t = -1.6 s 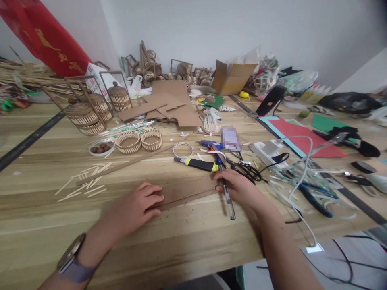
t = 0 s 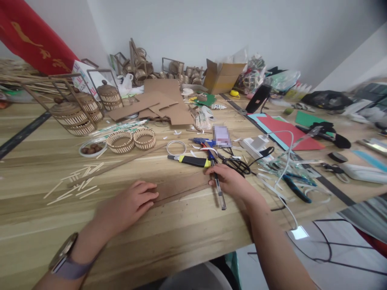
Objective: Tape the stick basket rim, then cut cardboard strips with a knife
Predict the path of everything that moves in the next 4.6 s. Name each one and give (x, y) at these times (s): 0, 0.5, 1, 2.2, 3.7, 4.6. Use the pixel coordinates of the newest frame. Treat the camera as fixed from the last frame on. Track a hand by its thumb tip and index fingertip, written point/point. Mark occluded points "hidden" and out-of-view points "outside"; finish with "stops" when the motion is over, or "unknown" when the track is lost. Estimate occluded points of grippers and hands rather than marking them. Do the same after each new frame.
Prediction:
left hand: (151, 199)/(159, 197) (151, 200)/(160, 197) (150, 201)/(160, 197) (145, 201)/(159, 198) (142, 204)/(151, 198) (143, 201)/(152, 200)
right hand: (210, 181)/(206, 177) (211, 181)/(206, 176) (211, 181)/(205, 177) (211, 180)/(205, 176) (205, 185)/(199, 181) (206, 181)/(199, 181)

